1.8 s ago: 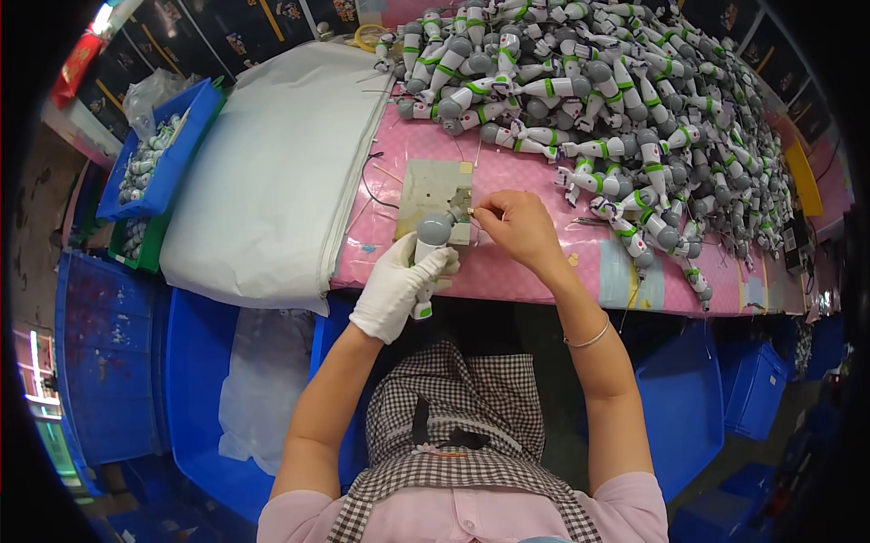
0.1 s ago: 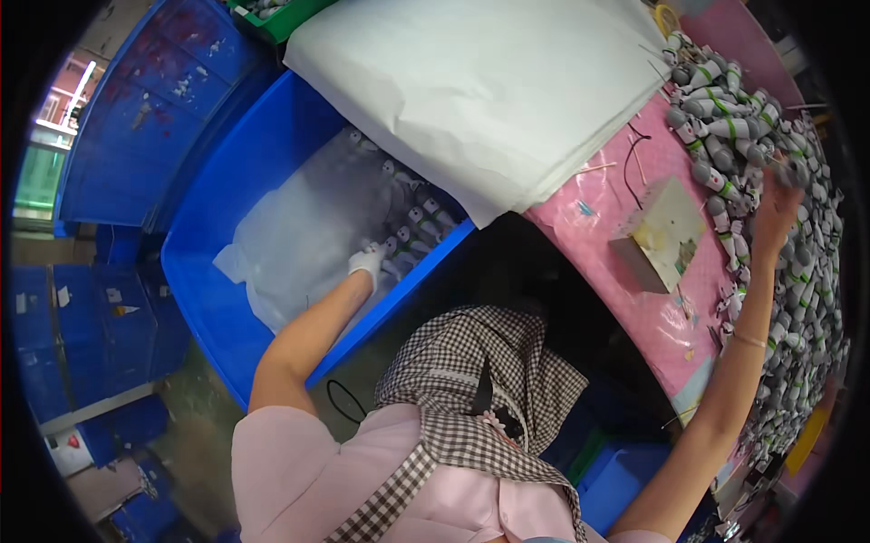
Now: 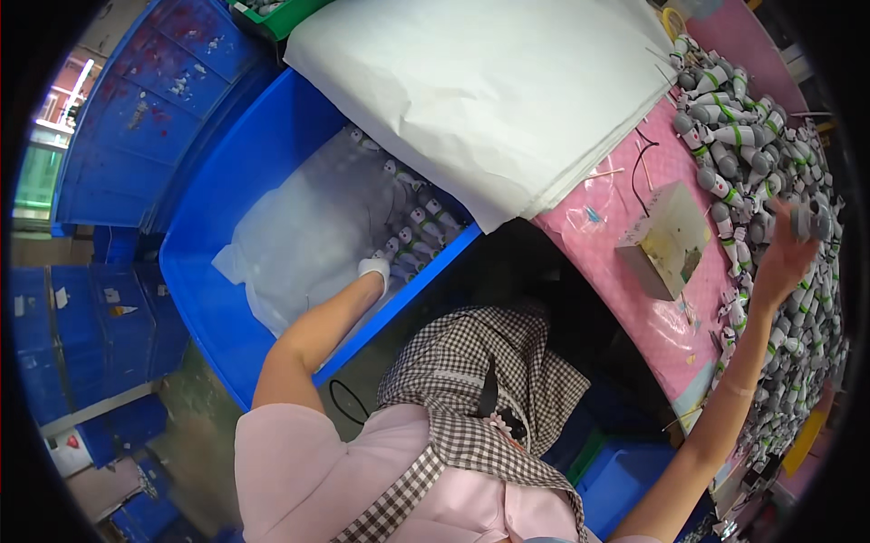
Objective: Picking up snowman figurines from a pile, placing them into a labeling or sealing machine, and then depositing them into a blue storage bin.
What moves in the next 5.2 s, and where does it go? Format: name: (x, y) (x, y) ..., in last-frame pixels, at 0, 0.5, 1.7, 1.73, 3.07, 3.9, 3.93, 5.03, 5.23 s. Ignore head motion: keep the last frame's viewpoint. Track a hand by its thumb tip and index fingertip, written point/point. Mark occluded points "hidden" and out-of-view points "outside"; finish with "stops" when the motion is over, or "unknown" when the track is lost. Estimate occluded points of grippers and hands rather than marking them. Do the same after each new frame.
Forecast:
white and green toy figure part: (809, 220) (682, 258) (631, 352) (628, 355) (656, 296) (348, 227) (352, 238) hidden hidden
white and green toy figure part: (746, 204) (746, 204) (746, 204) (746, 204) (746, 204) (724, 186) (730, 188) (649, 275) (666, 265)
left hand: (393, 250)/(381, 258) (384, 228)/(366, 233) (622, 264)/(641, 306) (619, 270)/(634, 311) (669, 290)/(662, 283) (357, 205)/(351, 211) (352, 214)/(348, 223) (637, 244)/(636, 231) (654, 220)/(661, 207)
right hand: (781, 213)/(796, 197) (668, 294)/(678, 248) (708, 311)/(702, 288) (711, 313)/(707, 289) (686, 271)/(682, 278) (722, 198)/(730, 178) (725, 196)/(732, 180) (659, 285)/(625, 265) (667, 316)/(642, 285)

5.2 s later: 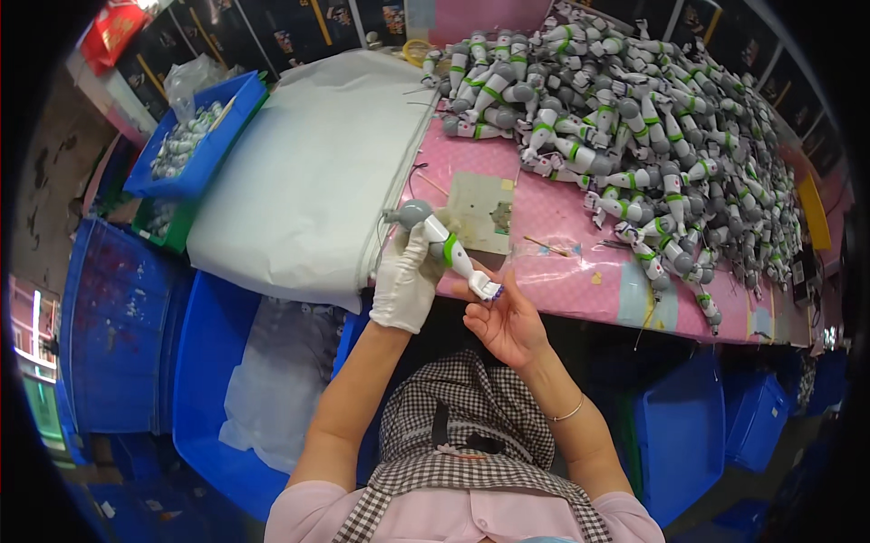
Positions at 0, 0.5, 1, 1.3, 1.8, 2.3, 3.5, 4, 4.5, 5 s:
white and green toy figure part: (443, 244) (448, 257) (448, 257) (445, 255) (470, 308) (483, 311) (315, 324) (340, 414) hidden hidden
white and green toy figure part: (542, 129) (542, 129) (542, 129) (542, 129) (542, 129) (542, 129) (542, 129) (501, 148) (545, 132) (480, 231)
left hand: (417, 226)/(432, 210) (405, 231)/(449, 219) (449, 245)/(441, 228) (468, 246)/(442, 232) (436, 262)/(490, 273) (499, 308)/(493, 304) (316, 314)/(318, 308) (330, 402)/(334, 407) (350, 405)/(343, 397) (451, 230)/(458, 216)
right hand: (508, 271)/(466, 269) (466, 326)/(462, 303) (480, 313)/(482, 282) (491, 301)/(474, 287) (530, 251)/(513, 242) (535, 234)/(522, 234) (535, 163)/(535, 166) (515, 129)/(528, 144) (540, 126)/(553, 129) (504, 246)/(506, 216)

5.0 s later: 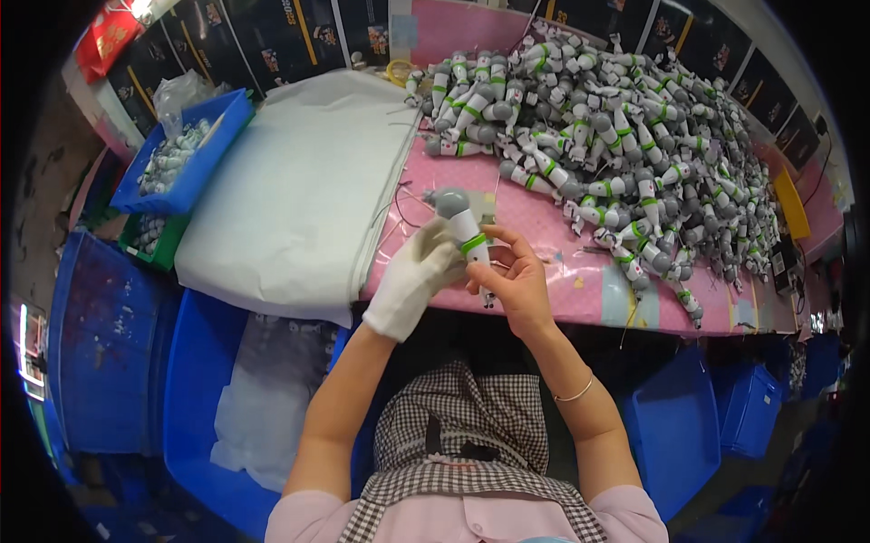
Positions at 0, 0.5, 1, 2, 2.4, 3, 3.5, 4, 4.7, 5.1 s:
white and green toy figure part: (469, 238) (471, 256) (463, 297) (455, 288) (457, 280) (286, 345) (331, 444) hidden hidden hidden
white and green toy figure part: (548, 166) (548, 166) (548, 166) (548, 166) (548, 166) (544, 164) (614, 134) (505, 206) (482, 318) (478, 294)
thin wooden stick: (525, 257) (525, 257) (525, 257) (525, 257) (525, 257) (525, 257) hidden hidden (523, 257) (519, 280)
left hand: (435, 244)/(441, 232) (442, 233)/(458, 224) (421, 250)/(464, 258) (463, 266)/(458, 257) (456, 253)/(466, 245) (286, 334)/(276, 327) (328, 431)/(324, 439) (297, 410)/(294, 418) (452, 321)/(453, 305) (462, 318)/(453, 299)
right hand: (486, 257)/(486, 230) (487, 322)/(493, 285) (517, 248)/(505, 234) (495, 235)/(493, 246) (493, 234)/(497, 247) (541, 181)/(553, 158) (622, 129)/(629, 112) (516, 211)/(506, 188) (532, 289)/(528, 261) (530, 274)/(534, 266)

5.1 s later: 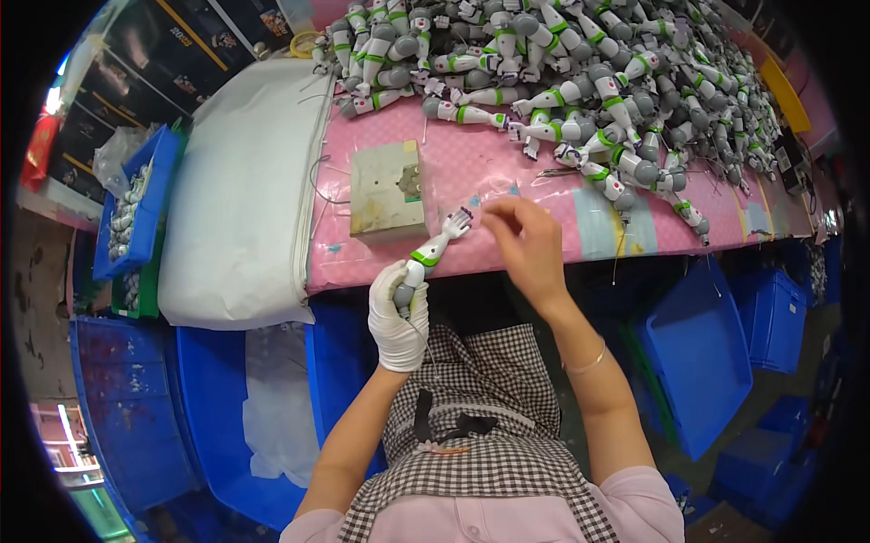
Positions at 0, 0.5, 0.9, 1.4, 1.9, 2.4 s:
white and green toy figure part: (427, 257) (430, 257) (436, 261) (444, 266) stops
thin wooden stick: (478, 227) (455, 265) (433, 289) (446, 285) (435, 291) hidden
left hand: (421, 285)/(402, 268) (427, 284)/(399, 262) (431, 289)/(404, 264) (437, 290)/(417, 274) (443, 289)/(420, 264) (444, 286)/(421, 262)
right hand: (486, 219)/(489, 208) (462, 271)/(461, 261) (437, 292)/(434, 282) (445, 295)/(444, 287) (443, 295)/(442, 291) (447, 288)/(450, 288)

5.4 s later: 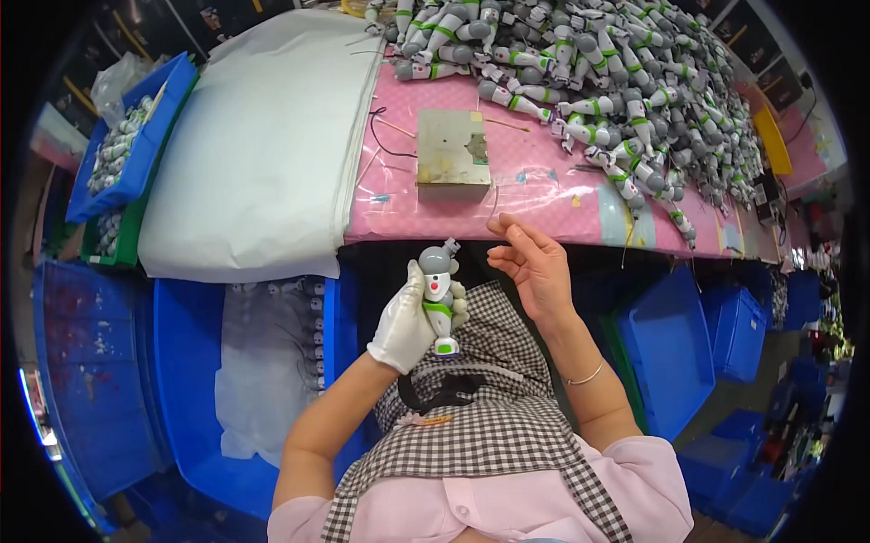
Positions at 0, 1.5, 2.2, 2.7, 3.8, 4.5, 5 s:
white and green toy figure part: (438, 299) (449, 202) (264, 392) (341, 401) (340, 403) hidden hidden
white and green toy figure part: (514, 100) (514, 100) (514, 100) (578, 49) (560, 98) (327, 257) (410, 183)
left hand: (410, 263)/(454, 268) (459, 173)/(463, 186) (248, 370)/(249, 373) (335, 390)/(335, 400) (264, 425)/(247, 430) (304, 278)/(314, 253) (373, 152)/(409, 144)
right hand: (517, 228)/(502, 217) (493, 158)/(497, 164) (545, 108)/(540, 90) (583, 64)/(582, 66) (569, 116)/(563, 104) (339, 265)/(335, 286) (459, 252)/(448, 214)

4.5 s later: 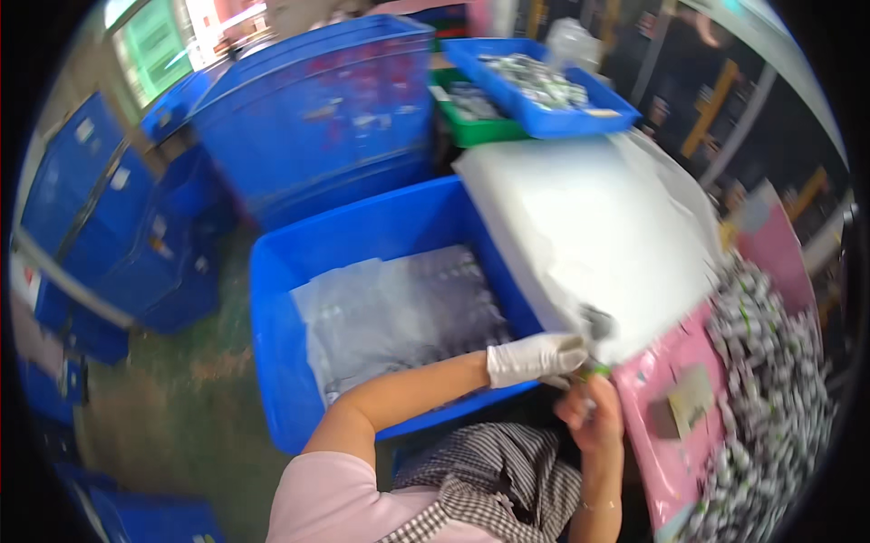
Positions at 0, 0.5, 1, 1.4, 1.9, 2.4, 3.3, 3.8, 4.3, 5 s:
white and green toy figure part: (591, 356) (656, 377) (612, 433) (609, 442) (638, 405) (621, 398) (565, 386) (463, 317) (550, 372) (584, 452)
left hand: (579, 351)/(586, 343) (681, 349)/(683, 361) (662, 397)/(656, 433) (652, 445)/(636, 447) (684, 401)/(671, 407) (662, 382)/(658, 397) (577, 341)/(601, 387) (470, 283)/(495, 304) (588, 346)/(596, 358) (615, 447)/(616, 452)
right hand: (603, 374)/(578, 375) (639, 441)/(662, 418) (702, 420)/(695, 404) (689, 417)/(682, 412) (683, 407)/(672, 416) (720, 395)/(719, 392) (712, 401)/(714, 396) (713, 418)/(716, 408) (698, 403)/(703, 404) (702, 423)/(706, 419)

